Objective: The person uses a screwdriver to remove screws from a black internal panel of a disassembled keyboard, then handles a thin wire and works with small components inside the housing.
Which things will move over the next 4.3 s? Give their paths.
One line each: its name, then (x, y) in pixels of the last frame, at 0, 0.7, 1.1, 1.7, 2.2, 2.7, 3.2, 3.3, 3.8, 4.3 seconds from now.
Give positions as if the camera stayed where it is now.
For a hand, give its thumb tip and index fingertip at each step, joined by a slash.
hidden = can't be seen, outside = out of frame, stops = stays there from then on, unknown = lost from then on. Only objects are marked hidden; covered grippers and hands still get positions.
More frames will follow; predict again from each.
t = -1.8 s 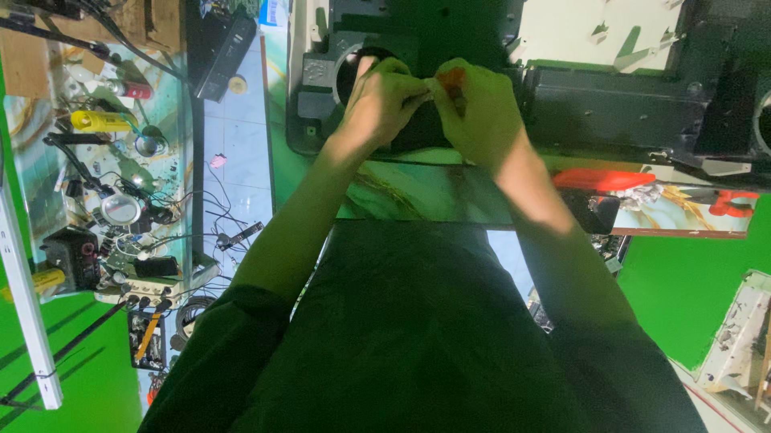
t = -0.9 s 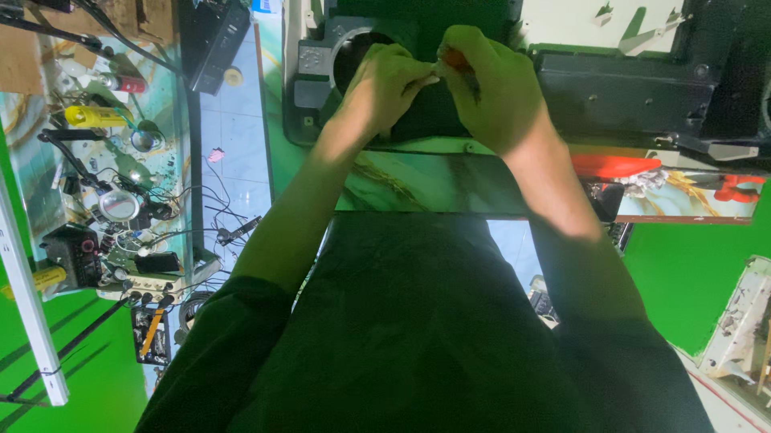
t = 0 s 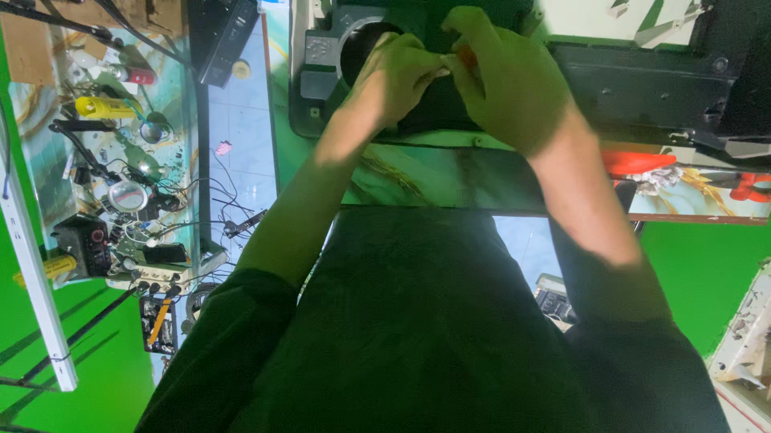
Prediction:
orange-handled screwdriver: (464, 58) hidden hidden (456, 47) (454, 43) (460, 42) hidden hidden hidden hidden
left hand: (441, 71)/(441, 67) (444, 68)/(440, 56) (444, 66)/(438, 54) (442, 66)/(437, 55) (443, 64)/(439, 54) (442, 64)/(439, 55) (442, 64)/(438, 50) (442, 65)/(438, 51) (443, 64)/(437, 49) (441, 68)/(431, 55)
right hand: (458, 62)/(465, 36) (463, 59)/(464, 42) (460, 59)/(456, 34) (485, 59)/(478, 29) (476, 54)/(468, 23) (456, 53)/(468, 41) (465, 44)/(462, 35) (469, 48)/(467, 38) (463, 38)/(479, 30) (476, 35)/(489, 24)

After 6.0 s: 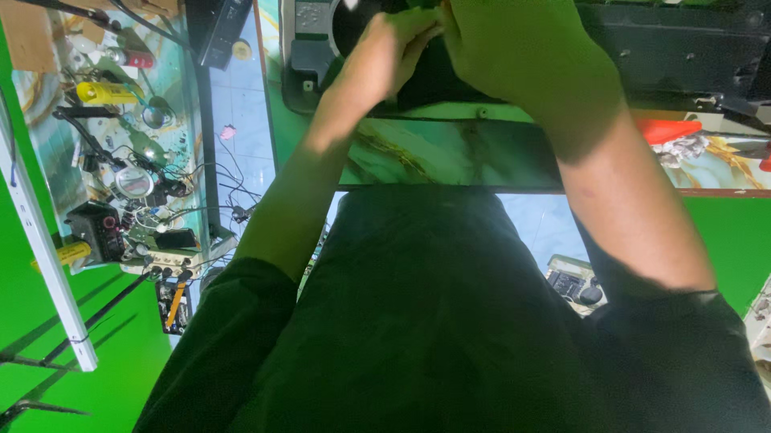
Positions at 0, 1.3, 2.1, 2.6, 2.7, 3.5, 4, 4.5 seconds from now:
left hand: (431, 34)/(438, 19) (427, 36)/(431, 28) (427, 38)/(430, 7) (442, 31)/(452, 16) (440, 35)/(449, 20) (451, 33)/(463, 7) (453, 40)/(465, 23) (458, 37)/(479, 13)
right hand: (469, 12)/(480, 7) (445, 13)/outside (439, 41)/outside (443, 14)/outside (447, 18)/outside (463, 20)/outside (463, 26)/outside (461, 18)/outside

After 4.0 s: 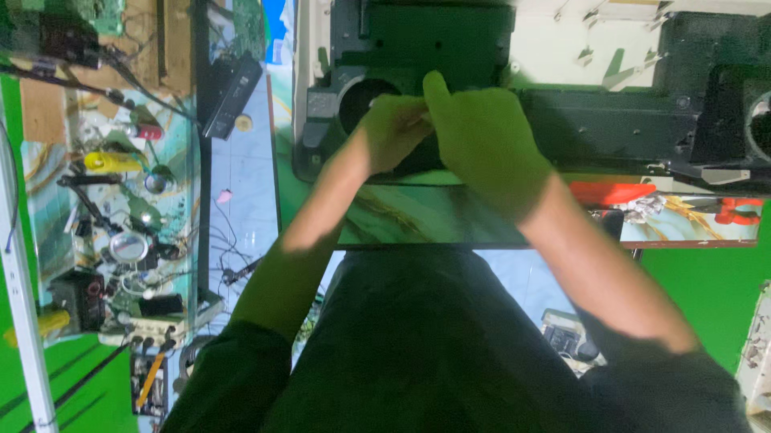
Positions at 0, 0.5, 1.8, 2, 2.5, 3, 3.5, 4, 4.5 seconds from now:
orange-handled screwdriver: hidden hidden (411, 68) (395, 67) (388, 100) (490, 169) (599, 209) (590, 211) (583, 211)
left hand: (432, 126)/(442, 113) (436, 127)/(453, 109) (417, 101)/(427, 101) (399, 99)/(400, 115) (410, 137)/(411, 137) (488, 200)/(470, 206) (597, 231)/(586, 231) (580, 216)/(572, 212) (568, 215)/(563, 210)
right hand: (440, 125)/(433, 86) (438, 116)/(448, 98) (440, 97)/(447, 85) (445, 115)/(451, 123) (469, 158)/(474, 142) (564, 207)/(566, 197) (672, 255)/(664, 252) (632, 231)/(629, 227) (568, 222)/(573, 217)

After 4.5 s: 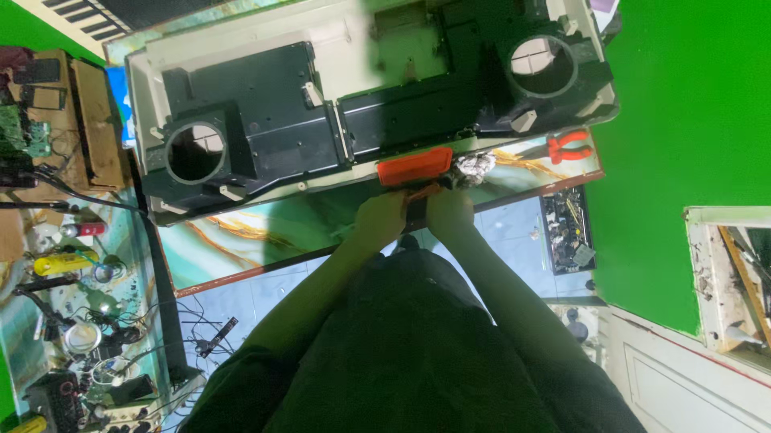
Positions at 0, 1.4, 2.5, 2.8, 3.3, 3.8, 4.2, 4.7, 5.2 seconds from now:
orange-handled screwdriver: (418, 195) (412, 197) (394, 193) (368, 193) (323, 220) (293, 225) (291, 205) (285, 176) (220, 132)
left hand: (405, 202)/(405, 199) (408, 209)/(406, 202) (387, 202)/(390, 192) (362, 205)/(365, 192) (308, 214)/(316, 211) (283, 219)/(290, 205) (278, 201)/(287, 193) (274, 171)/(287, 170) (227, 138)/(250, 157)
right hand: (434, 210)/(438, 205) (434, 199)/(436, 198) (428, 200)/(428, 195) (397, 198)/(399, 190) (331, 212)/(327, 201) (299, 222)/(285, 200) (304, 207)/(289, 191) (286, 171)/(278, 163) (288, 141)/(290, 137)

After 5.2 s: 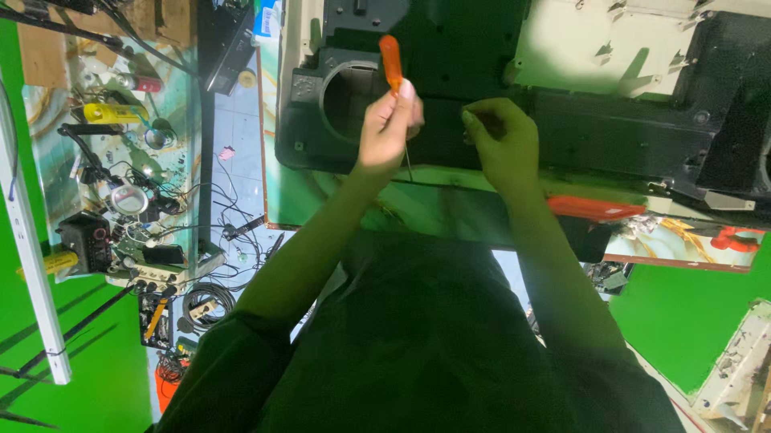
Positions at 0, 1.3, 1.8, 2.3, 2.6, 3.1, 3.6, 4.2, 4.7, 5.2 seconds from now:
orange-handled screwdriver: (394, 77) (398, 80) (395, 72) (406, 63) (472, 59) (532, 99) (529, 99) (513, 107) (506, 110) (506, 105)
left hand: (402, 91)/(414, 122) (420, 75)/(434, 96) (417, 69)/(432, 92) (427, 63)/(446, 64) (464, 85)/(468, 39) (434, 74)/(404, 35) (438, 73)/(408, 10) (434, 76)/(406, 21) (433, 74)/(398, 20) unknown
right hand: (466, 117)/(469, 111) (444, 84)/(454, 76) (451, 80)/(460, 74) (452, 92)/(442, 70) (456, 98)/(454, 84) (495, 91)/(497, 83) (491, 90)/(490, 86) (481, 94)/(480, 90) (480, 98)/(481, 91) (478, 91)/(478, 85)

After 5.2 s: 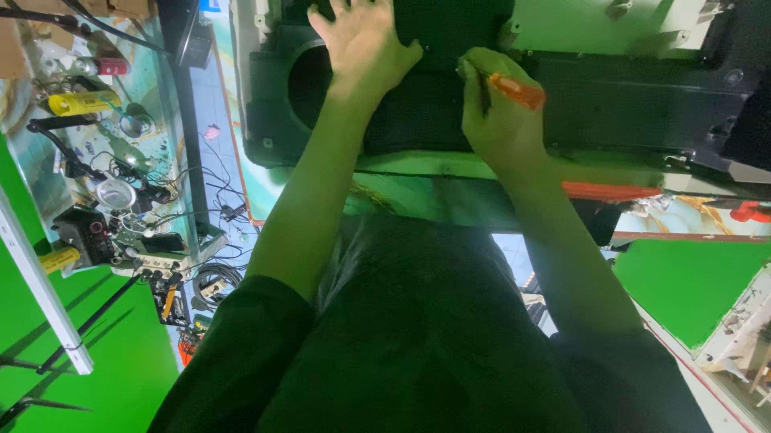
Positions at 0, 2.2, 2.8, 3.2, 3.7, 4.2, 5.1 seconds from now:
orange-handled screwdriver: (502, 84) (496, 86) (521, 77) (517, 84) (531, 69) (517, 85) (512, 87)

